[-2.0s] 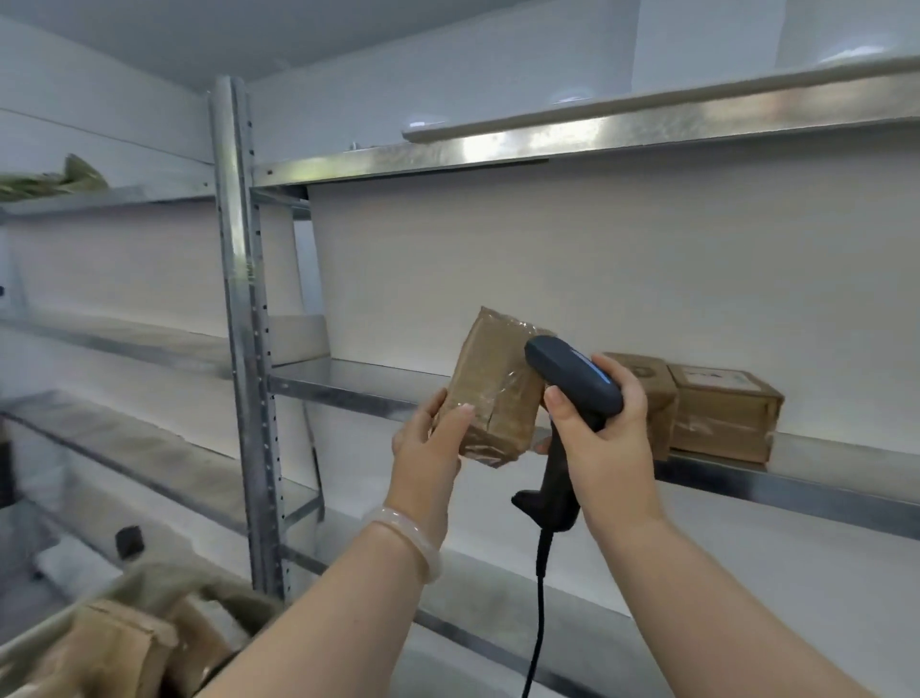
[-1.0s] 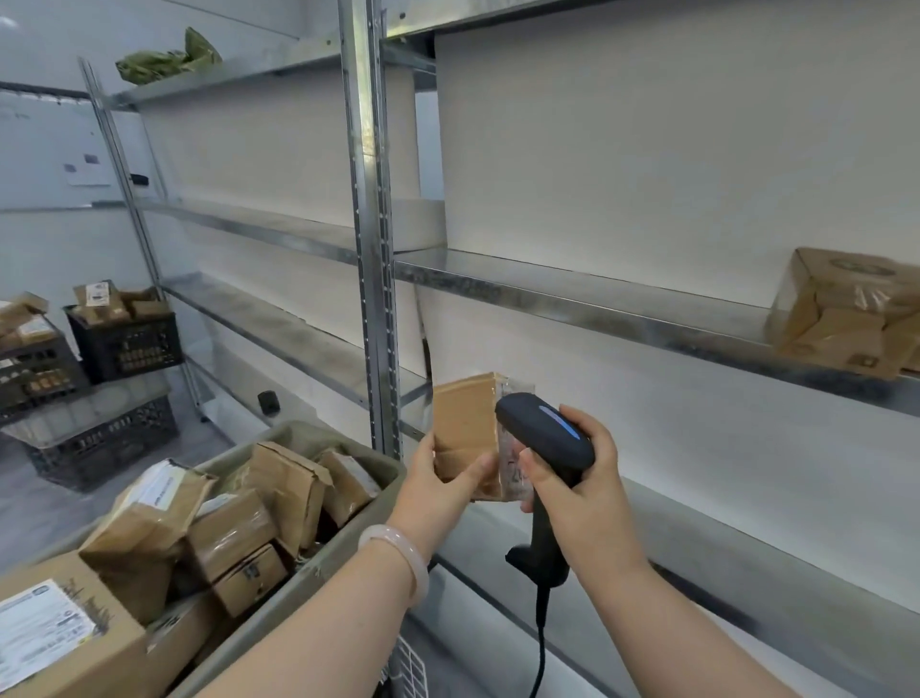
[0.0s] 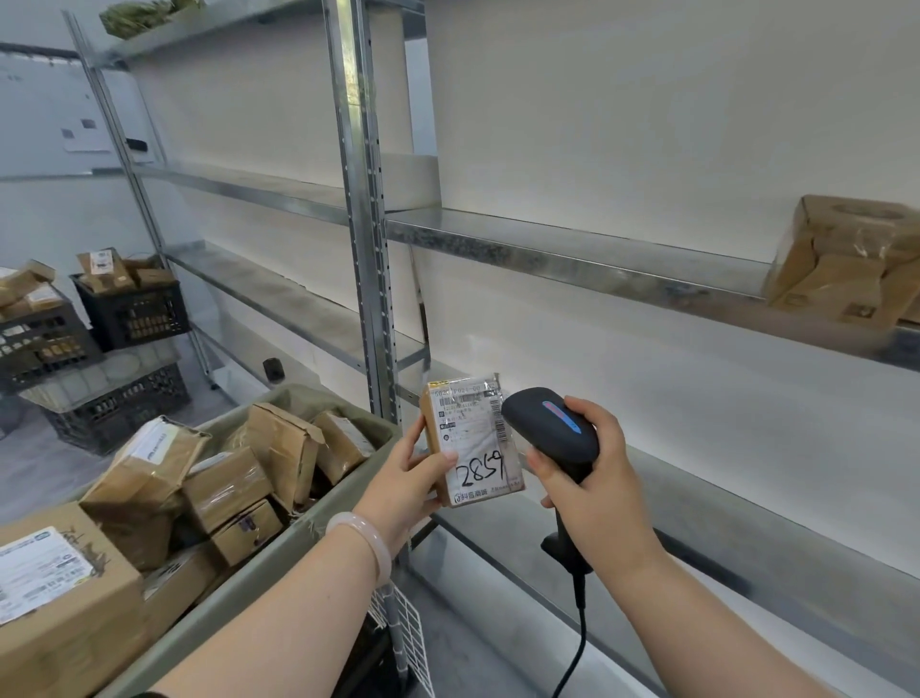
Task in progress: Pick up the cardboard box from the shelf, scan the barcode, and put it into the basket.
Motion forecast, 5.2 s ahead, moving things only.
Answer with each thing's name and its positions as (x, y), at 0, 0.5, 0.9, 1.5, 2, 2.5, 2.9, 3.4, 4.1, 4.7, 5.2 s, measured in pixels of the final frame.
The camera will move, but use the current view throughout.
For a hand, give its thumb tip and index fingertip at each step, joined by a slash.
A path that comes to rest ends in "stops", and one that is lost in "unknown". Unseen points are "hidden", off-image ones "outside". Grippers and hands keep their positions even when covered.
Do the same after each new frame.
black corded barcode scanner: (555, 440) (500, 463) (508, 454) (480, 444) (324, 407) (270, 398) (303, 391) (453, 360) outside outside (901, 232)
small cardboard box marked 6582: (471, 439) (418, 448) (409, 451) (397, 455) (284, 433) (247, 423) (260, 419) (267, 430) stops
long cardboard box marked 7786: (848, 262) (848, 262) (848, 262) hidden hidden hidden hidden hidden (850, 254) (829, 257) (745, 244)
left hand: (455, 458)/(431, 412) (411, 468)/(382, 430) (402, 471)/(372, 436) (386, 473)/(360, 453) (276, 437)/(273, 448) (254, 426)/(253, 434) (262, 422)/(230, 414) (420, 362)/(393, 326) (892, 282)/(843, 207) (865, 224)/(815, 193) (800, 209)/(710, 196)
right hand: (525, 453)/(559, 403) (469, 481)/(499, 431) (478, 471)/(504, 422) (461, 465)/(476, 417) (308, 423)/(320, 386) (256, 409)/(270, 377) (288, 402)/(303, 370) (433, 372)/(453, 335) outside outside (848, 241)/outside

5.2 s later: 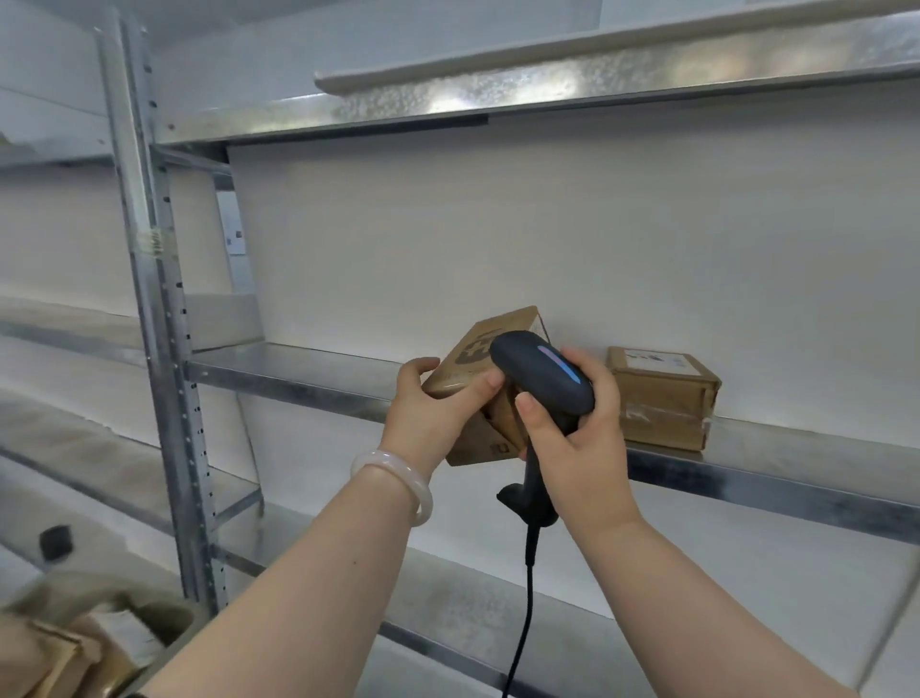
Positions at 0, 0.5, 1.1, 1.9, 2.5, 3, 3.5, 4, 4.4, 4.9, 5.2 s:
black corded barcode scanner: (546, 391) (501, 445) (344, 590) (221, 677) (202, 684) (226, 665) (210, 624) (163, 562) (143, 509) (103, 525) (112, 528)
long cardboard box marked 7786: (489, 386) (428, 432) (322, 571) (200, 678) outside (187, 696) (170, 676) (129, 601) (86, 560) (47, 576) (54, 582)
left hand: (494, 369)/(444, 353) (389, 474)/(369, 448) (321, 648)/(286, 555) outside/(128, 679) outside outside (147, 681)/(89, 686) (116, 627)/(92, 611) (101, 531)/(55, 569) (96, 543)/(41, 565) (94, 563)/(45, 566)
right hand: (518, 398)/(559, 351) (475, 436)/(523, 401) (318, 618)/(352, 547) outside/(225, 620) outside/(200, 637) outside/(221, 623) (179, 648)/(212, 582) (137, 571)/(171, 530) (119, 514)/(143, 487) (82, 529)/(103, 510) (93, 532)/(113, 514)

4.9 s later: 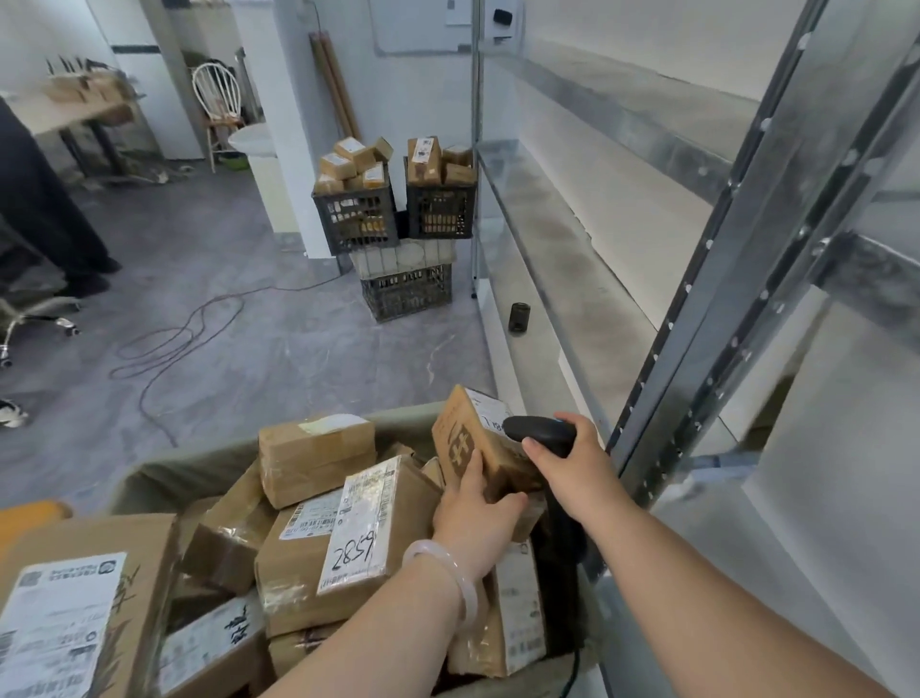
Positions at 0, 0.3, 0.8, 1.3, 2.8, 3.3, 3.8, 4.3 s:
black corded barcode scanner: (546, 439) (554, 443) (577, 453) outside hidden hidden hidden hidden
left hand: (530, 491)/(480, 443) (521, 493)/(484, 444) (516, 495)/(480, 438) outside/(589, 547) unknown
right hand: (526, 436)/(554, 409) (535, 441)/(561, 416) (553, 453)/(585, 418) outside unknown

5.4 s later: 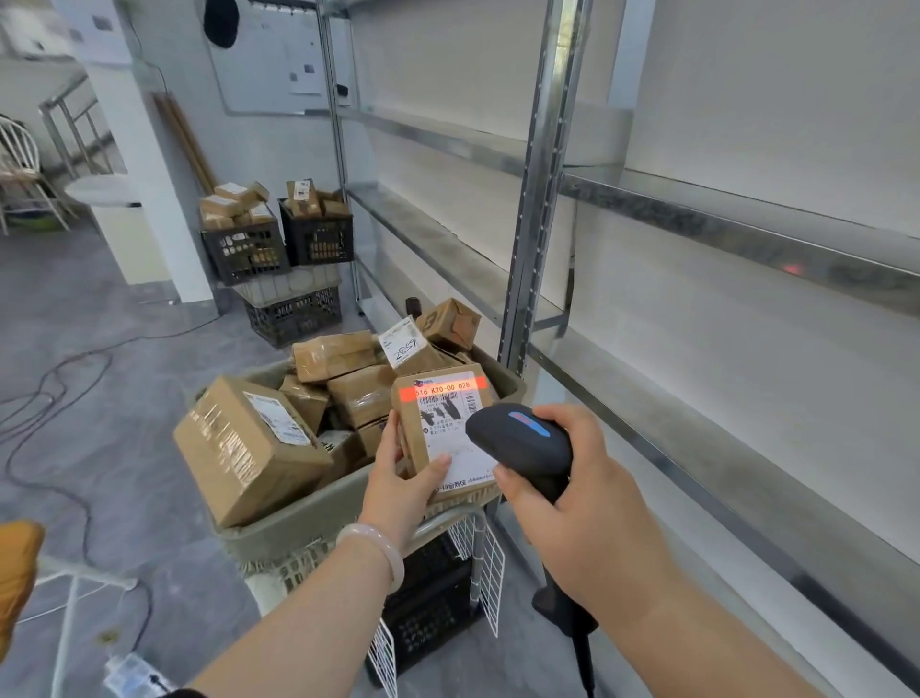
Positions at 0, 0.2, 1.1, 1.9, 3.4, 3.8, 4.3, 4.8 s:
black corded barcode scanner: (529, 455) (527, 452) (449, 402) (361, 355) outside outside (820, 693) outside
cardboard box with scribbled white label: (447, 429) (444, 430) (390, 397) (321, 377) hidden hidden hidden hidden
left hand: (445, 461)/(399, 410) (443, 458)/(396, 407) (388, 415)/(342, 387) (322, 378)/(272, 363) (782, 680)/(791, 613) (783, 693)/(793, 646) (758, 677)/(767, 640) (765, 692)/(777, 652)
right hand: (501, 474)/(529, 419) (498, 470)/(527, 413) (429, 409)/(452, 367) (349, 363)/(359, 332) (828, 697)/(879, 691) (822, 692)/outside (814, 673)/(859, 692) (813, 690)/outside

